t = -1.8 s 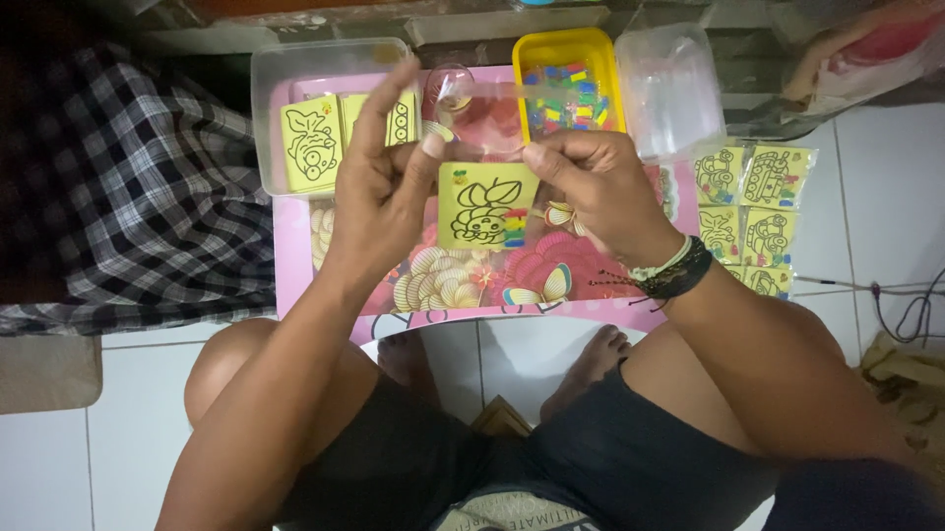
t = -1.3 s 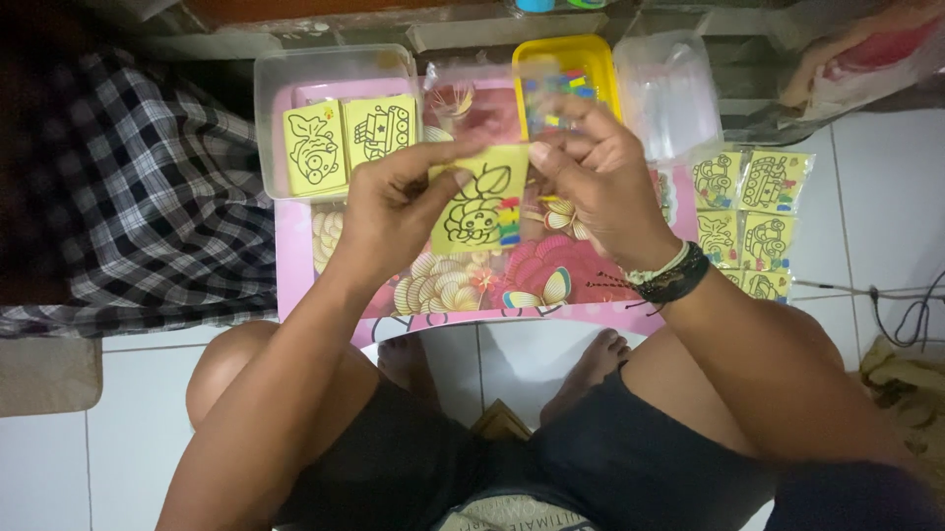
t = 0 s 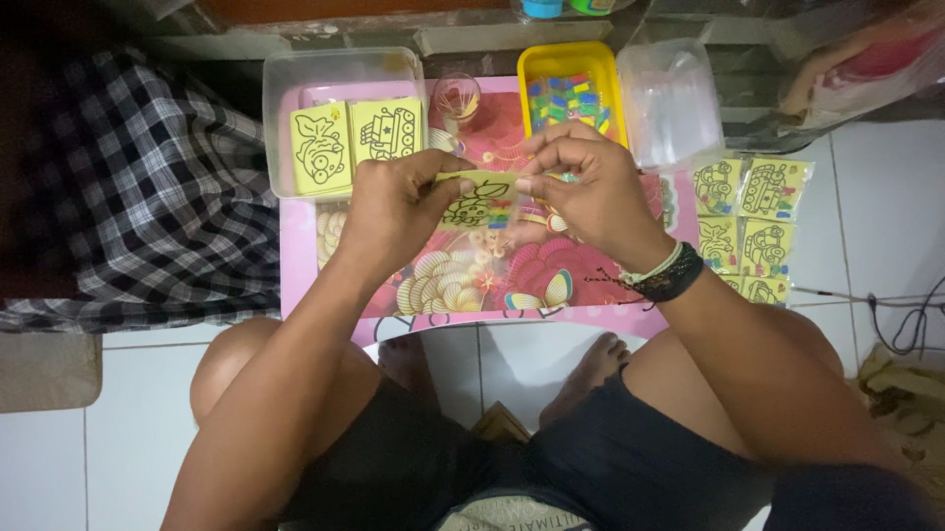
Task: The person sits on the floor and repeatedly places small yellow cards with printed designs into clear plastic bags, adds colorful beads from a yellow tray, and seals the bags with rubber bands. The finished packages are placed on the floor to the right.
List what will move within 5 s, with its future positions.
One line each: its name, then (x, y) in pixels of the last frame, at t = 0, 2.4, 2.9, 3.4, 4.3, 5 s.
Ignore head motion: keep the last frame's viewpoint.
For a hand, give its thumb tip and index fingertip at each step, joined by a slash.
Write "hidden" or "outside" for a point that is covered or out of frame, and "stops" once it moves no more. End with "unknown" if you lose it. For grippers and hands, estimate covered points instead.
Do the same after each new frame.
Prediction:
bagged yellow grape card with beads: (480, 201) (823, 229) (755, 248) stops
clear plastic bag: hidden (496, 236) (496, 236) (496, 236) (477, 249) (441, 241)
left hand: (463, 185)/(470, 168) (620, 357)/(618, 345) (626, 348)/(629, 347) (369, 216)/(378, 207) (427, 229)/(426, 200) (439, 185)/(471, 212)
right hand: (521, 181)/(521, 170) (860, 226)/(860, 243) (791, 250)/(782, 252) (808, 220)/(815, 234) (496, 326)/(464, 260) (464, 272)/(441, 265)

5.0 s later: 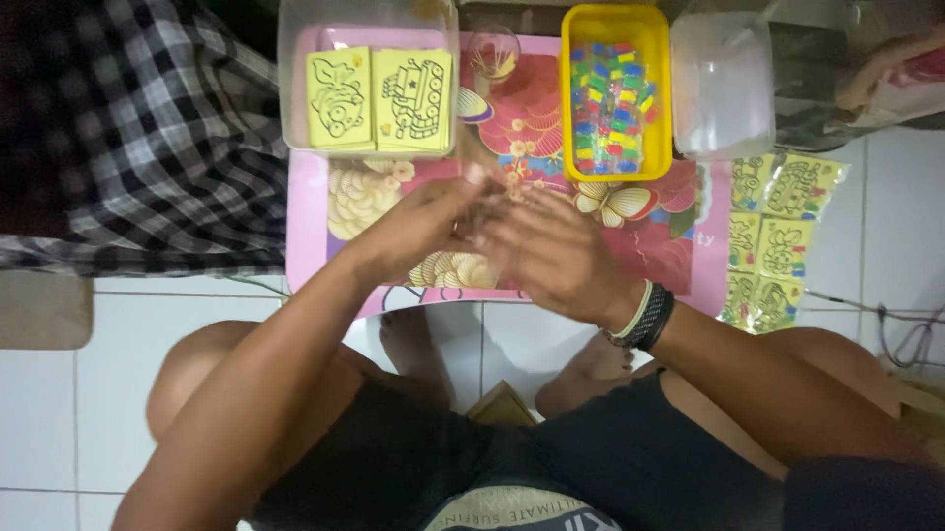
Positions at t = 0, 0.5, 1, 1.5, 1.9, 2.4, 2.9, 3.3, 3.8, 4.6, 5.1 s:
clear plastic bag: (475, 221) (522, 217) (553, 229) (553, 221) (560, 222) (550, 214) (551, 215) (509, 262) (551, 188) (552, 199) (503, 182)
left hand: (485, 161)/(508, 193) (517, 190)/(532, 184) (538, 203)/(541, 103) (548, 213)/(577, 188) (549, 211)/(570, 187) (545, 197)/(535, 113) (550, 213)/(564, 147) (548, 197)/(570, 176) (548, 201)/(546, 135) (555, 214)/(584, 147) (456, 183)/(464, 187)
right hand: (500, 259)/(475, 248) (548, 208)/(579, 139) (579, 172)/(574, 161) (590, 172)/(592, 140) (596, 169)/(598, 141) (582, 197)/(589, 141) (572, 208)/(576, 183) (583, 216)/(579, 218) (589, 222)/(572, 184) (591, 196)/(574, 185) (572, 172)/(559, 146)

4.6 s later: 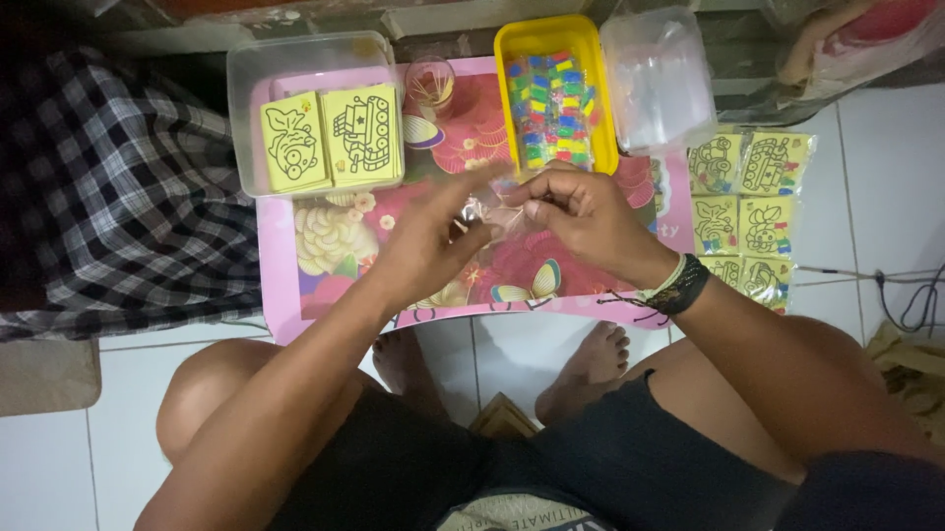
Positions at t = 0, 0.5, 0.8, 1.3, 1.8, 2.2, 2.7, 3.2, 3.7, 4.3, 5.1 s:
clear plastic bag: (493, 214) (449, 203) hidden hidden hidden (440, 187) (466, 202) (456, 225) (467, 234) (456, 255) (453, 260)
yellow tank card: (362, 134) (362, 134) (362, 134) (363, 130) (378, 84) (523, 68) (525, 125) (497, 173) (479, 190) (453, 253) (445, 262)
left hand: (497, 228)/(508, 162) (405, 210)/(413, 212) (357, 249)/(364, 254) (338, 246)/(372, 243) (313, 234)/(332, 240) (404, 205)/(403, 209) (442, 195)/(442, 193) (441, 202)/(432, 117) (463, 231)/(466, 146) (465, 232)/(465, 121) (459, 236)/(491, 191)
right hand: (526, 207)/(508, 199) (503, 187)/(487, 163) (376, 156)/(359, 127) (348, 151)/(342, 91) (374, 66)/(383, 61) (543, 94)/(565, 79) (566, 137)/(563, 116) (550, 173)/(539, 162) (518, 185)/(512, 163) (484, 220)/(488, 210) (511, 206)/(500, 188)

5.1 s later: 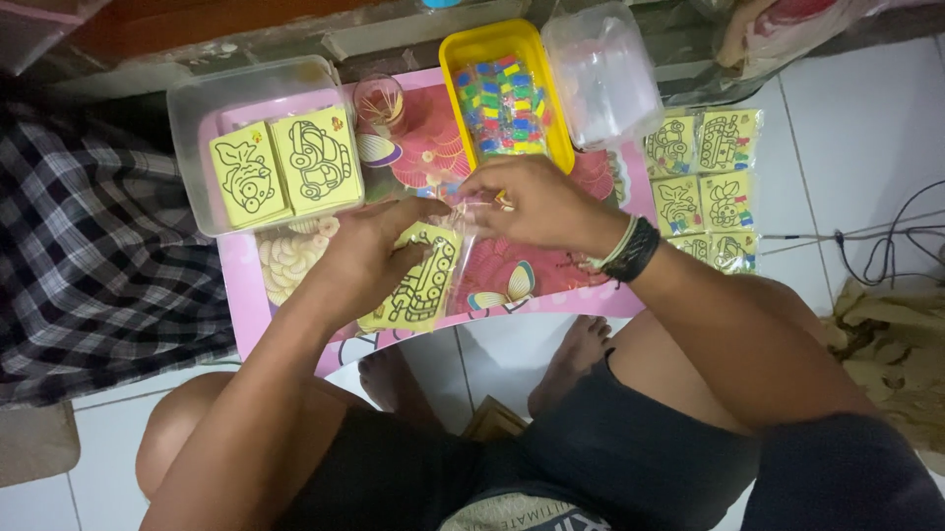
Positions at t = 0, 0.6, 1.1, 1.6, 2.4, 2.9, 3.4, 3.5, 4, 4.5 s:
clear plastic bag: (424, 274) (409, 261) (388, 247) (417, 249) (450, 247) (449, 242) (449, 226) (447, 226) (282, 190) (275, 221)
yellow tank card: (416, 277) (408, 258) (388, 244) (415, 243) (446, 249) (447, 245) (447, 229) (446, 229) (281, 190) (275, 221)
small packet of colorful beads: hidden (524, 108) (529, 99) (457, 243) (474, 207) (469, 234) (471, 243) (467, 248) (303, 230) (290, 248)
left hand: (427, 250)/(452, 202) (408, 241)/(406, 211) (386, 233)/(388, 144) (416, 236)/(430, 164) (447, 239)/(451, 202) (454, 247)/(448, 215) (441, 225)/(439, 175) (436, 224)/(441, 187) (250, 190)/(244, 156) (248, 206)/(244, 178)
right hand: (474, 214)/(461, 197) (547, 121)/(538, 124) (530, 101)/(539, 97) (464, 238)/(460, 236) (489, 208)/(484, 203) (478, 224)/(467, 219) (474, 190)/(457, 190) (470, 190)/(453, 195) (437, 120)/(424, 114) (362, 116)/(366, 97)

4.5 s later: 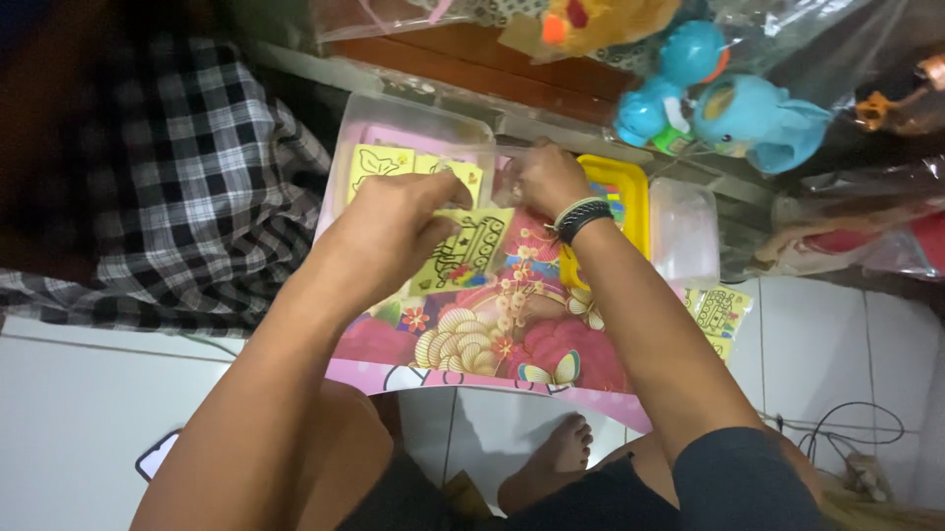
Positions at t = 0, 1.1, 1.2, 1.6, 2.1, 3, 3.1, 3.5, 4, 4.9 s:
clear plastic bag: (462, 248) (505, 280) (519, 289) (561, 305) (578, 321) (590, 292) (594, 288) (595, 286) (580, 274) (577, 282)
yellow tank card: (462, 248) (505, 280) (519, 289) (561, 305) (578, 322) (588, 297) (592, 293) (592, 291) (577, 276) (575, 281)
small packet of colorful beads: (464, 274) (505, 306) (520, 309) hidden hidden (599, 323) (598, 318) (596, 320) (585, 309) (583, 307)
thin wooden toothpick: hidden (622, 222) (614, 243) (601, 276) (587, 279) hidden hidden hidden hidden hidden
left hand: (445, 226)/(460, 205) (500, 259)/(511, 245) (516, 273)/(530, 260) (534, 287)/(557, 287) (581, 305)/(579, 301) (580, 242)/(571, 196) (587, 257)/(574, 179) (579, 251)/(576, 183) (560, 251)/(582, 232) (563, 272)/(583, 241)
right hand: (508, 186)/(518, 174) (656, 221)/(658, 221) (648, 245)/(649, 244) (590, 316)/(627, 284) (594, 298)/(594, 298) (618, 256)/(601, 272) (626, 252)/(601, 262) (645, 238)/(615, 267) (643, 252)/(650, 204) (608, 269)/(609, 244)

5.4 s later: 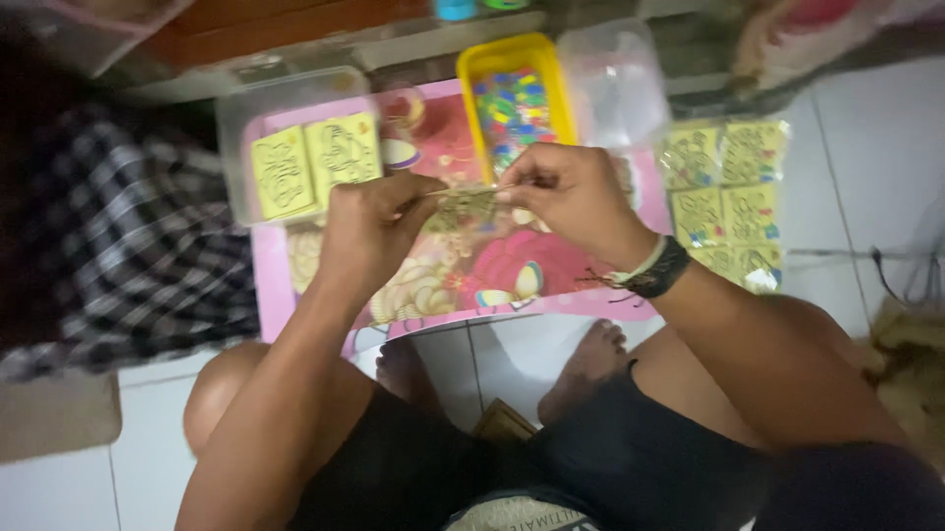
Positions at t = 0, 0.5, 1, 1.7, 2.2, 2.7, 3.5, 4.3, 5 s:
clear plastic bag: (467, 208) (571, 225) (731, 163) (673, 184) (625, 165) (621, 170) hidden hidden (680, 159)
yellow tank card: (467, 208) (569, 224) (729, 162) (671, 183) (624, 164) (621, 170) hidden hidden (680, 159)
small packet of colorful beads: (519, 239) (620, 255) (764, 199) (684, 205) (642, 181) hidden hidden hidden hidden
clear plastic bag: hidden hidden hidden hidden hidden hidden (620, 94) (538, 81) (469, 229)
left hand: (434, 198)/(445, 184) (547, 204)/(543, 197) (588, 180)/(583, 181) (457, 185)/(453, 183) (428, 178)/(434, 189) (425, 177)/(432, 187) (411, 220)/(409, 209) (384, 232)/(372, 193) (454, 207)/(464, 199)
right hand: (501, 195)/(501, 176) (610, 214)/(619, 203) (781, 148)/(815, 170) (699, 170)/(702, 172) (664, 151)/(657, 154) (649, 159)/(663, 155) (655, 92)/(644, 72) (570, 68)/(585, 52) (467, 186)/(473, 106)

